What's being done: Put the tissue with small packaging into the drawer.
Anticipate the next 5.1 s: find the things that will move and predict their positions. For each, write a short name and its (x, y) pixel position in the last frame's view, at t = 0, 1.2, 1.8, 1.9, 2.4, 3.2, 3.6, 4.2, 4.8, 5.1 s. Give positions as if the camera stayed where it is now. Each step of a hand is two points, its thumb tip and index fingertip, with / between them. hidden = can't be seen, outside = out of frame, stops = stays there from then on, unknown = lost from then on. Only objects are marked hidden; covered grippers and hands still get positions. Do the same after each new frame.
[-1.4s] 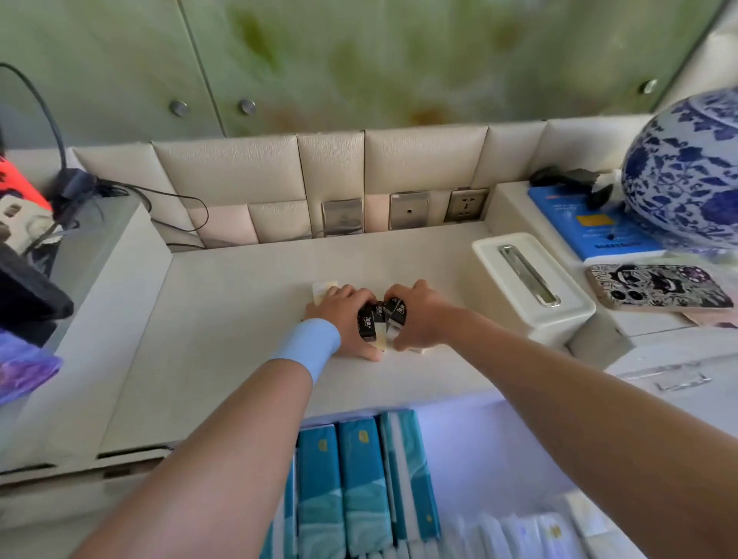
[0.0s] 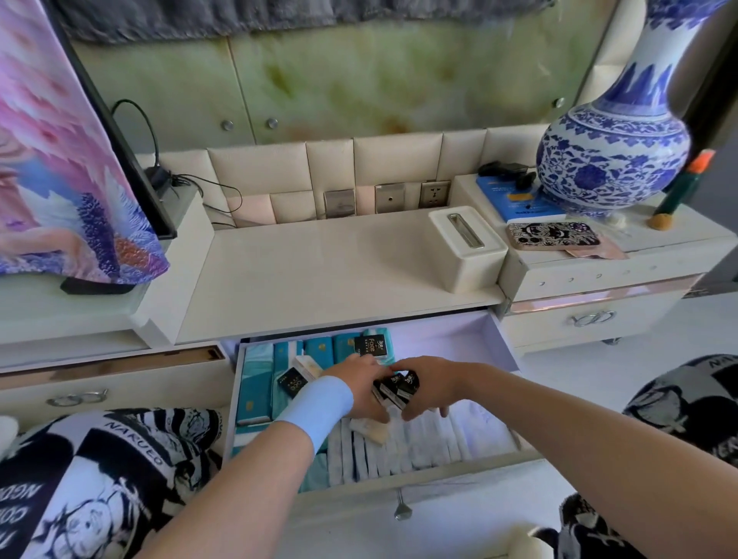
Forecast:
black pocket tissue pack: (400, 386) (403, 351) (420, 375) (425, 375) (410, 381) (410, 381) (410, 381) (410, 381) hidden hidden
black pocket tissue pack: (385, 392) (374, 338) (386, 340) (388, 341) (391, 335) (371, 344) (369, 360) (425, 367) (410, 371) (410, 371)
black pocket tissue pack: hidden hidden hidden hidden hidden hidden (355, 380) (363, 345) (380, 335) (417, 346)
left hand: (392, 417)/(395, 373) (384, 350)/(373, 330) (393, 355)/(392, 329) (395, 358)/(393, 333) (404, 353)/(389, 321) (373, 356)/(368, 349) (350, 396)/(357, 362) (366, 358)/(355, 347) (393, 345)/(373, 335) (391, 399)/(390, 365)
right hand: (408, 414)/(388, 375) (397, 349)/(427, 344) (426, 376)/(432, 375) (434, 372)/(435, 375) (416, 346)/(413, 354) (422, 338)/(418, 341) (388, 367)/(370, 344) (438, 390)/(447, 380) (389, 327)/(394, 348) (421, 346)/(420, 344)

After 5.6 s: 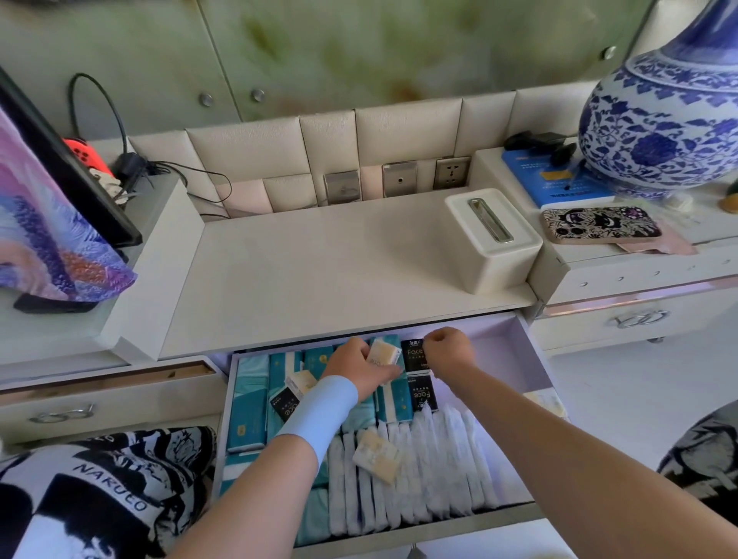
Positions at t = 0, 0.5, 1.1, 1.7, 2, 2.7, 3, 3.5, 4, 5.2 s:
black pocket tissue pack: (285, 403) (285, 403) (285, 403) (285, 403) (285, 403) (285, 403) (285, 403) (285, 403) hidden (391, 354)
black pocket tissue pack: (415, 354) (420, 356) (420, 356) (441, 364) (450, 367) (425, 354) (415, 354) (415, 354) (415, 354) hidden
cream pocket tissue pack: (384, 354) (431, 385) (425, 393) (425, 393) (425, 393) (425, 393) (425, 393) (425, 393) hidden hidden
cream pocket tissue pack: (379, 456) (384, 455) (390, 388) (399, 388) (394, 377) (390, 362) (386, 359) (423, 364) (422, 387) (425, 388)
cream pocket tissue pack: (302, 384) (302, 384) (302, 384) (302, 384) (302, 384) (302, 384) (302, 384) (302, 384) (312, 383) (414, 351)
left hand: (401, 368)/(374, 359) (386, 479)/(392, 436) (396, 391)/(384, 378) (401, 385)/(392, 372) (394, 375)/(388, 362) (390, 360)/(383, 349) (384, 358)/(377, 347) (385, 365)/(386, 363) (332, 395)/(295, 369) (389, 345)/(388, 329)
right hand: (431, 346)/(424, 346) (438, 376)/(438, 371) (456, 373)/(454, 367) (435, 369)/(425, 368) (451, 369)/(451, 343) (429, 354)/(421, 364) (423, 367)/(416, 372) (435, 356)/(422, 352) (438, 381)/(422, 363) (418, 352)/(426, 366)

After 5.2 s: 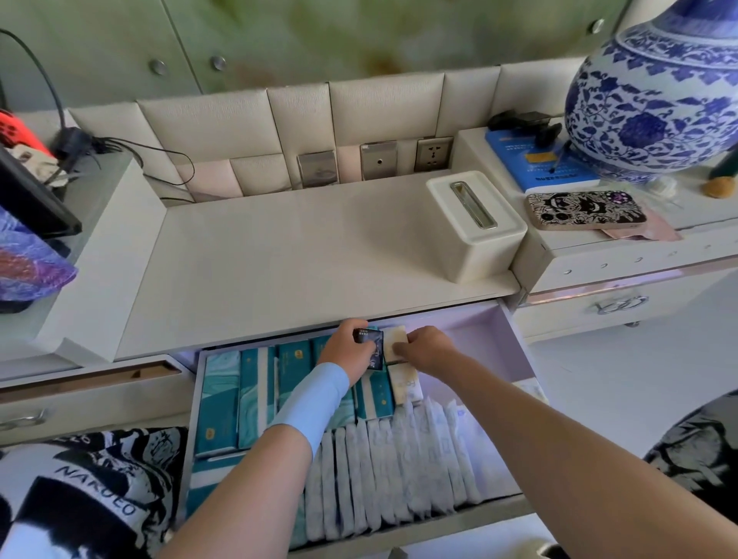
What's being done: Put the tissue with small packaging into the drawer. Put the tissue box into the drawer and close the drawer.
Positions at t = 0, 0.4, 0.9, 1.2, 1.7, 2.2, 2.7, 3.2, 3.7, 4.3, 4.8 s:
black pocket tissue pack: (370, 348) (400, 336) (498, 414) (505, 479) (502, 477) (502, 477) (502, 477) (502, 477) (502, 477) (502, 477) hidden
white plastic tissue box: (474, 222) (474, 222) (474, 222) (474, 222) (474, 222) (472, 221) (434, 273) (491, 330) (474, 348) (472, 348) (484, 367)
left hand: (367, 339)/(367, 322) (404, 329)/(398, 316) (456, 397)/(463, 386) (459, 431)/(467, 408) (464, 316)/(467, 299) (437, 229)/(432, 201) (400, 255)/(380, 241) (448, 323)/(436, 289) (424, 338)/(421, 319) (423, 362)/(429, 334) (432, 442)/(422, 418)
right hand: (399, 345)/(407, 359) (426, 322)/(419, 328) (506, 404)/(481, 387) (507, 465)/(489, 458) (510, 288)/(490, 275) (459, 251)/(478, 221) (474, 299)/(449, 266) (514, 368)/(498, 324) (490, 374)/(474, 332) (486, 372)/(471, 336) (459, 531)/(440, 453)

